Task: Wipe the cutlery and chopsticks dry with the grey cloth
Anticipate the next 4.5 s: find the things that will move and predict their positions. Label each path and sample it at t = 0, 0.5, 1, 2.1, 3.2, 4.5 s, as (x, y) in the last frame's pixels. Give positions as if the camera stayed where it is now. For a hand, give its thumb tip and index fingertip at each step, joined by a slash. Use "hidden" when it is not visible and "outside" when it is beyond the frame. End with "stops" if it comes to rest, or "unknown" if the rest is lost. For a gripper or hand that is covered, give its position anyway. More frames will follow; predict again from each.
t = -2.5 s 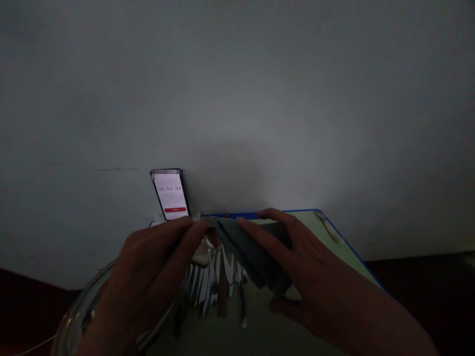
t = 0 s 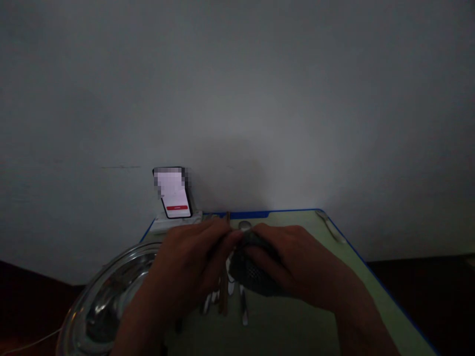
grey cloth: (254, 267) (282, 273) (246, 262) (276, 201) (252, 217) (268, 254)
white-handled fork: (240, 243) (236, 239) hidden (182, 200) hidden (232, 258)
left hand: (238, 238)/(230, 255) (204, 224)/(208, 237) (228, 233)/(221, 250) (195, 209)/(208, 215) (232, 262)/(246, 261) unknown
right hand: (247, 250)/(248, 253) (276, 260)/(269, 251) (240, 254)/(241, 252) (300, 176)/(281, 180) (255, 205)/(248, 199) (262, 236)/(260, 246)

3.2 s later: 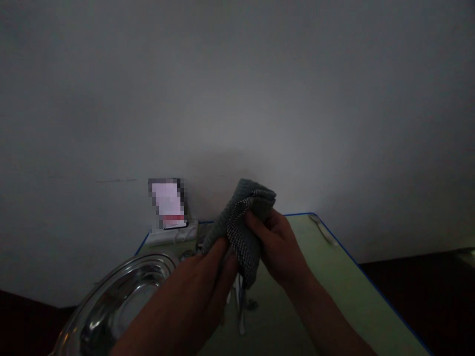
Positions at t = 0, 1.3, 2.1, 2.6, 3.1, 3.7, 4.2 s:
grey cloth: (243, 225) (259, 260) (263, 272) (269, 237) (250, 232) (225, 268) (257, 293)
white-handled fork: hidden (226, 265) (229, 265) (202, 237) (206, 230) (213, 226) hidden
right hand: (246, 214)/(240, 209) (253, 243)/(252, 252) (258, 254)/(249, 257) (266, 232)/(265, 224) (259, 212)/(249, 208) (227, 261)/(217, 263) (251, 281)/(260, 286)

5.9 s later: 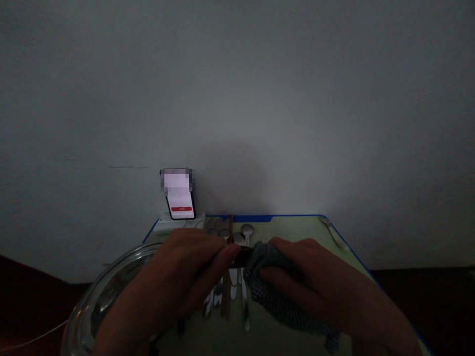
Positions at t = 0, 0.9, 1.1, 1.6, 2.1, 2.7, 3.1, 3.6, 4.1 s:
grey cloth: (276, 289) (293, 282) (293, 284) (288, 268) (273, 279) (267, 309) (272, 316) (285, 312) (254, 309)
white-handled fork: (243, 256) (241, 251) (253, 253) (251, 241) (244, 258) (243, 279) (246, 286) (242, 288) (233, 271)
left hand: (237, 251)/(230, 270) (206, 236)/(211, 256) (226, 242)/(219, 269) (220, 238)/(215, 259) (232, 262)/(241, 268) (235, 286)/(254, 282) unknown
right hand: (261, 272)/(265, 278) (279, 282)/(270, 268) (281, 280)/(274, 274) (279, 267)/(266, 256) (265, 285)/(262, 272) (254, 287)/(261, 307) (268, 313)/(268, 315) (275, 318)/(264, 301) (238, 310)/(248, 297)

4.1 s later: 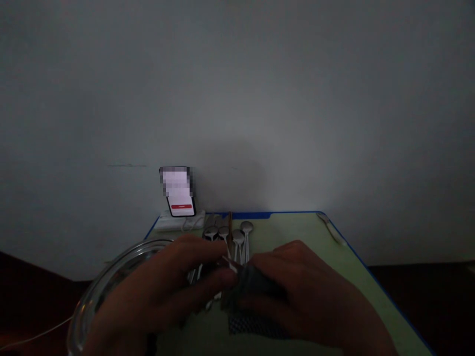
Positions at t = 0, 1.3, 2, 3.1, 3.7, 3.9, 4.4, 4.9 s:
grey cloth: (252, 301) (287, 275) (280, 283) (264, 277) (284, 281) (286, 278) (277, 307) (272, 296)
white-handled fork: (232, 265) (242, 257) (246, 263) (236, 251) (243, 251) (241, 253) (278, 267) (320, 233)
left hand: (228, 276)/(238, 269) (230, 264)/(234, 280) (237, 266)/(241, 265) (240, 255)/(240, 253) (247, 259)/(239, 270) (232, 247)/(220, 261) (271, 261)/(257, 266) (270, 274)/(266, 260)
right hand: (237, 301)/(246, 290) (277, 266)/(265, 262) (264, 271)/(266, 272) (253, 268)/(252, 269) (260, 269)/(259, 270) (263, 246)/(259, 254) (281, 280)/(268, 255) (329, 249)/(325, 234)

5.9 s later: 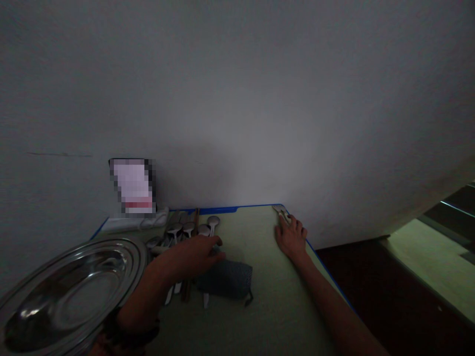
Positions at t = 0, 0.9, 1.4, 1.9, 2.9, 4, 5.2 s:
grey cloth: (226, 279) (219, 275) (230, 258) (233, 255) (233, 255) (233, 255) (230, 245)
white-handled fork: (159, 250) (159, 250) (159, 250) (159, 250) (159, 250) hidden (196, 256)
left hand: (223, 255)/(222, 249) (189, 239)/(202, 224) (194, 243)/(193, 238) (211, 257)/(206, 252) (204, 254)/(202, 242) unknown
right hand: (278, 227)/(281, 215) (217, 272)/(214, 262) (233, 253)/(232, 244) (237, 247)/(238, 238) (238, 248)/(238, 239) (238, 248)/(238, 239) (227, 264)/(231, 251)

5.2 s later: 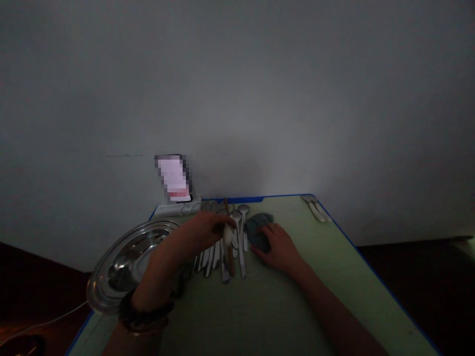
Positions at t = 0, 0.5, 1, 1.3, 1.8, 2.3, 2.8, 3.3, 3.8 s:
grey cloth: (258, 230) (272, 230) (266, 181) (259, 199) (231, 229) (235, 221) (247, 206) (253, 228) (246, 226)
white-handled fork: (228, 235) (224, 211) (219, 203) (195, 181) (219, 187) (203, 185) (200, 195) (210, 183) (220, 192)
left hand: (220, 233)/(236, 230) (217, 229)/(225, 229) (197, 216)/(203, 205) (189, 194)/(192, 191) (216, 198)/(218, 192) (205, 198)/(203, 200) (194, 203)/(200, 201) (215, 195)/(214, 209) (224, 229)/(223, 215)
right hand: (255, 247)/(258, 236) (281, 224)/(275, 224) (289, 170)/(285, 168) (270, 178)/(266, 175) (231, 201)/(225, 193) (246, 189)/(240, 198) (278, 170)/(274, 168) (270, 176)/(264, 183) (269, 181)/(262, 184)

